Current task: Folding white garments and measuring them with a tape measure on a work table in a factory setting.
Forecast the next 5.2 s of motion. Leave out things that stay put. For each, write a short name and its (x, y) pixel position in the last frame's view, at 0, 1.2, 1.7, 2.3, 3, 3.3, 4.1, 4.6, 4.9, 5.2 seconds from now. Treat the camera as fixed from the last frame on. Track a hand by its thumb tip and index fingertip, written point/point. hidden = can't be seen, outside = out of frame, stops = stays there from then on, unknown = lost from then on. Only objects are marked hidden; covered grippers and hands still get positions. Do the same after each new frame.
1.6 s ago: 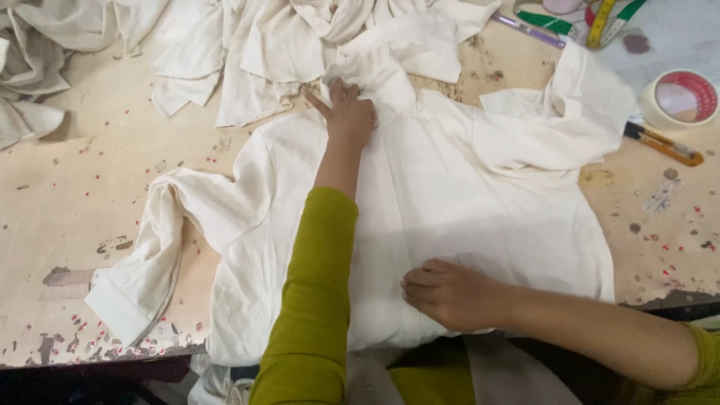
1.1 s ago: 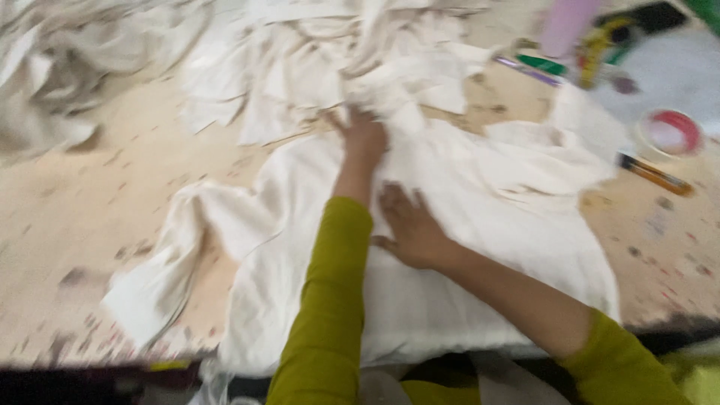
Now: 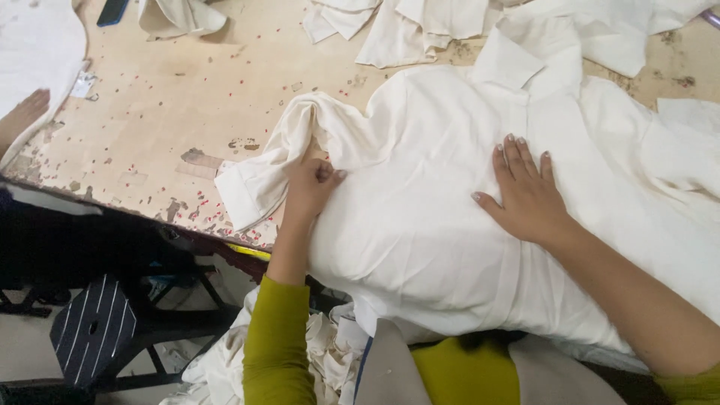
white collared shirt: (495, 197) hidden (496, 179) stops
multicolored tape measure: outside outside outside outside outside outside outside outside (628, 17) (562, 79)
right hand: (477, 193)/(498, 152) (551, 122)/(568, 83) outside (714, 125)/(703, 117) outside outside outside outside outside outside

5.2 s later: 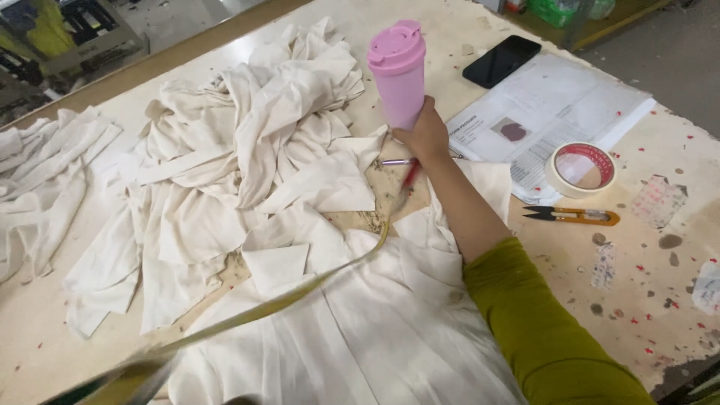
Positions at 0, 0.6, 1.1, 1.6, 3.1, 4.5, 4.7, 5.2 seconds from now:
multicolored tape measure: (281, 351) outside outside outside outside outside outside outside
pink lidded tumbler: (399, 74) (436, 157) stops
right hand: (394, 133)/(424, 100) (453, 200)/(454, 201) (510, 387)/(522, 376) (538, 358)/(517, 339) (315, 313)/(312, 304) outside/(453, 386) (637, 391)/(610, 364) (566, 293)/(563, 282)

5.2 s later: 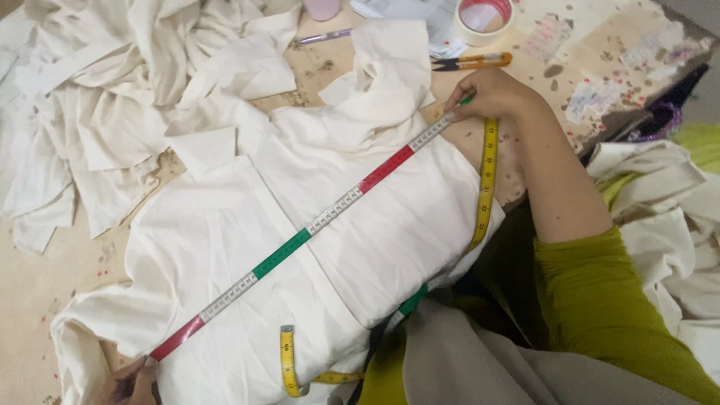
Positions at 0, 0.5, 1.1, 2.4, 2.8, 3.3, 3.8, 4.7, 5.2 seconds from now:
white collared shirt: (298, 236) (298, 236) (298, 236) (298, 236) (298, 236) (298, 249) (296, 308) (460, 139) outside
multicolored tape measure: (332, 219) (329, 221) (337, 226) (297, 196) (345, 77) (368, 69) stops
right hand: (448, 119)/(447, 112) (449, 121)/(447, 112) (277, 67)/(278, 47) (279, 263)/(244, 196) (334, 54)/(312, 30) (351, 184)/(345, 129) (251, 332)/(155, 209) (573, 165)/(569, 149) outside

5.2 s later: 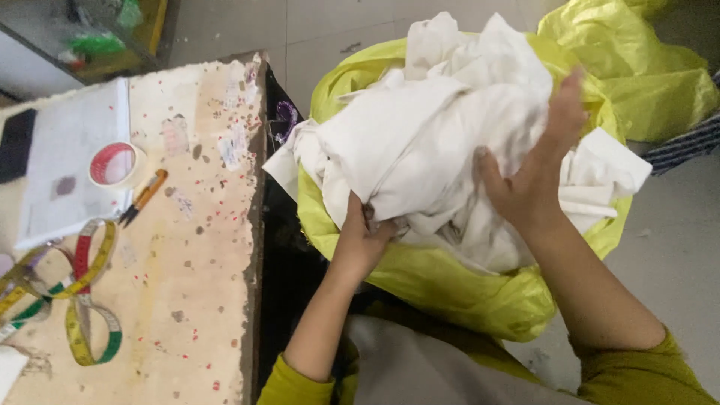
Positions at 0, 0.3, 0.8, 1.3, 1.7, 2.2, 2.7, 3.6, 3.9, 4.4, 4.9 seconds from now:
white collared shirt: (422, 152) (397, 162) (344, 186) hidden hidden hidden hidden hidden hidden hidden hidden
left hand: (371, 223)/(348, 192) (367, 245)/(364, 237) (238, 367)/(224, 357) outside outside outside outside outside outside outside outside
right hand: (473, 145)/(556, 93) (454, 181)/(445, 148) (241, 363)/(240, 362) outside outside outside outside outside outside outside outside

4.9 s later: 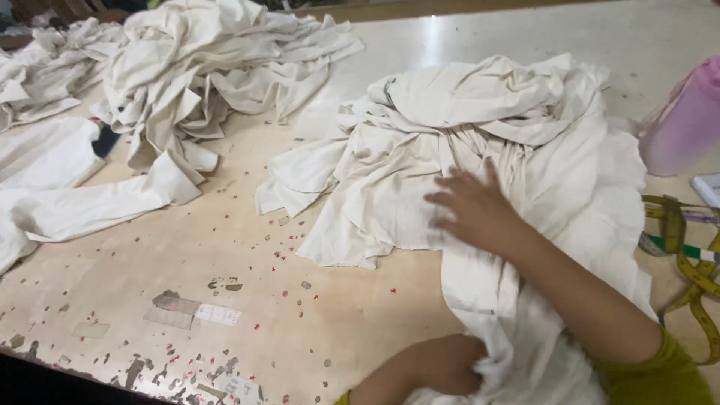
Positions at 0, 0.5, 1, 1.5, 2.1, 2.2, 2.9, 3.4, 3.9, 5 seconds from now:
multicolored tape measure: (684, 259) (684, 259) (684, 259) (684, 259) (684, 259) (684, 259) (684, 259) (672, 238) outside outside
white collared shirt: (529, 304) (477, 289) (482, 296) (484, 299) outside outside (510, 360) (542, 375) outside (508, 387)
pile of white garments: (433, 158) (433, 120) (450, 131) (450, 131) (450, 131) (450, 131) (478, 109) (469, 151) stops
left hand: (472, 381)/(476, 367) (449, 312)/(429, 297) (422, 290)/(406, 286) (460, 296)/(459, 287) (526, 363)/(529, 346) (526, 364)/(530, 345) (494, 359)/(496, 327) (485, 357)/(482, 317) (451, 303)/(440, 287) (478, 349)/(473, 316)
right hand: (430, 226)/(425, 199) (415, 168)/(417, 136) (482, 209)/(485, 209) (516, 301)/(523, 257) (580, 394)/(559, 366) (585, 297)/(583, 283) (497, 168)/(512, 147) (650, 285)/(664, 299) (566, 384)/(555, 324) (676, 392)/(693, 376)

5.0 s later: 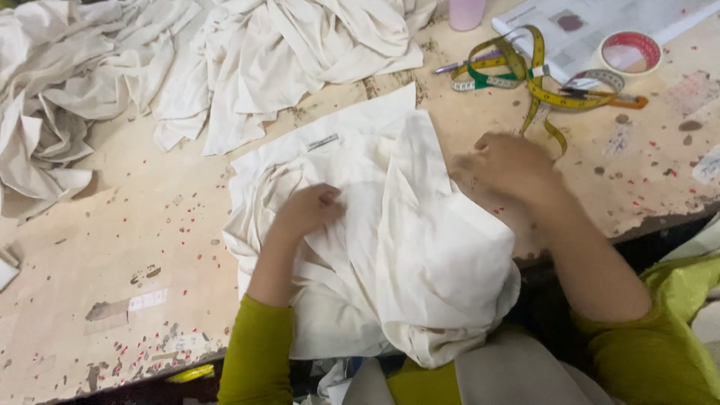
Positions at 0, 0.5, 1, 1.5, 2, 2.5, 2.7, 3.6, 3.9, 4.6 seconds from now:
multicolored tape measure: (534, 84) (534, 84) (520, 77) (505, 77) stops
white collared shirt: (377, 231) (378, 247) (368, 251) (366, 232) (369, 239) (414, 220) (406, 207) (456, 201) (438, 204) (411, 203)
left hand: (340, 211)/(336, 192) (276, 163)/(288, 154) (325, 192)/(316, 176) (235, 176)/(240, 165) (270, 176)/(271, 174) (276, 178)/(273, 166) (236, 223)/(236, 220) (378, 250)/(372, 245) (311, 204)/(316, 206) (363, 226)/(342, 200)
right hand: (447, 168)/(469, 157) (365, 240)/(355, 220) (523, 120)/(538, 103) (466, 164)/(453, 154) (526, 188)/(528, 176) (423, 209)/(411, 171) (410, 158)/(411, 134) (472, 130)/(484, 107) (458, 123)/(456, 121) (461, 146)/(460, 115)

